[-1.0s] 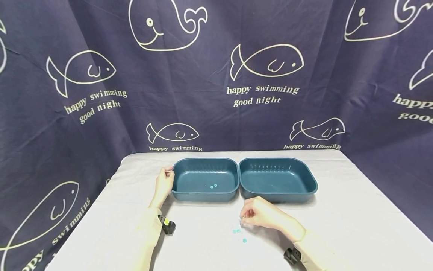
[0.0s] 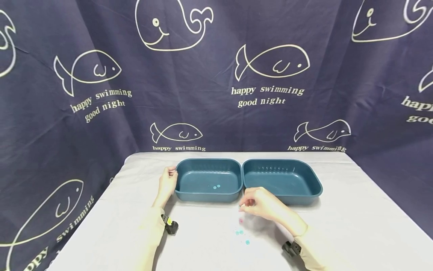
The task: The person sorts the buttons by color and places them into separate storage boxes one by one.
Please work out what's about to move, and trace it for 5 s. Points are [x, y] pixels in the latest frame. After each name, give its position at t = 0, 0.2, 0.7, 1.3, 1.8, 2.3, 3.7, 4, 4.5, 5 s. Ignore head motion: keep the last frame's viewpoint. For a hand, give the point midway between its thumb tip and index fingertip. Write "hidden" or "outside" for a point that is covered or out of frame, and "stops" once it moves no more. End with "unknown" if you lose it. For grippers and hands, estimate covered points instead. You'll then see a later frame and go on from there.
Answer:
small light blue button: [239, 207] [238, 204] [234, 195] [230, 186] [228, 182] [226, 181] [225, 191] stops
right hand: [245, 209] [243, 205] [238, 196] [235, 186] [232, 183] [229, 182] [227, 183] [227, 182] [228, 182] [232, 184]

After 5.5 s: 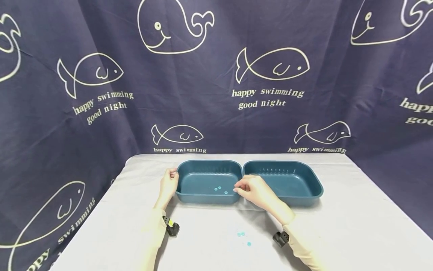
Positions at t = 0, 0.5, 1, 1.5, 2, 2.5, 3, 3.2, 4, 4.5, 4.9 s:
small light blue button: [243, 233] [243, 233] [243, 233] [243, 233] [243, 233] [243, 233] [242, 232] [242, 232] [241, 230] [239, 223] [237, 215]
right hand: [239, 190] [242, 196] [242, 203] [243, 213] [244, 219] [247, 231] [247, 235] [247, 236] [246, 234] [244, 225] [242, 216]

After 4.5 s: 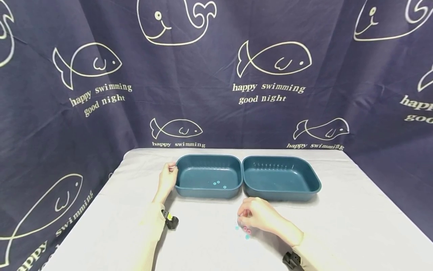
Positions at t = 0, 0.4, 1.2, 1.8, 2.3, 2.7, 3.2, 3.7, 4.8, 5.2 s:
small light blue button: [238, 218] [236, 210] [232, 196] [230, 185] [228, 180] [226, 178] [224, 176] [224, 176] [225, 185] [225, 185]
right hand: [244, 220] [241, 211] [236, 196] [233, 185] [231, 180] [231, 178] [228, 176] stops

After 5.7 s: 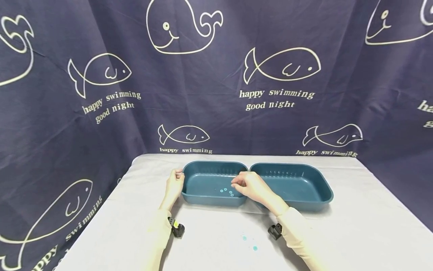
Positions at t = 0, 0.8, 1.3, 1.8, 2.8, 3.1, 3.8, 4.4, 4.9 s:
right hand: [236, 186] [243, 193] [245, 198] [245, 205] [248, 217] [248, 221] [249, 225] [249, 238] [248, 240]

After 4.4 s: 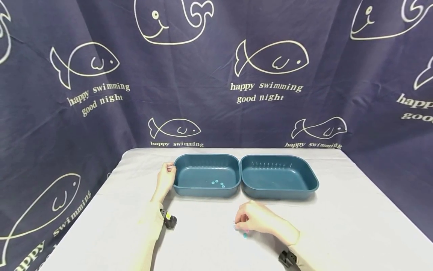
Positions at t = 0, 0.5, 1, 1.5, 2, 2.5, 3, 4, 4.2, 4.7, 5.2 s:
small light blue button: [235, 226] [235, 226] [235, 226] [233, 222] [234, 208] [232, 196] [227, 187] [224, 177] stops
right hand: [240, 227] [239, 229] [239, 230] [238, 225] [239, 210] [236, 198] [232, 189] [228, 179] [228, 178] stops

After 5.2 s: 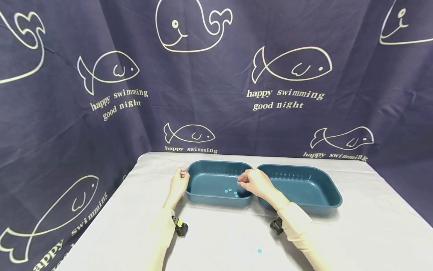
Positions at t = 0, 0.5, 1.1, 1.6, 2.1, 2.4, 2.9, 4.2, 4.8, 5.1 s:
right hand: [242, 184] [241, 183] [241, 182] [241, 182] [243, 183] [246, 185] [252, 191] [258, 211] [258, 219] [259, 224]

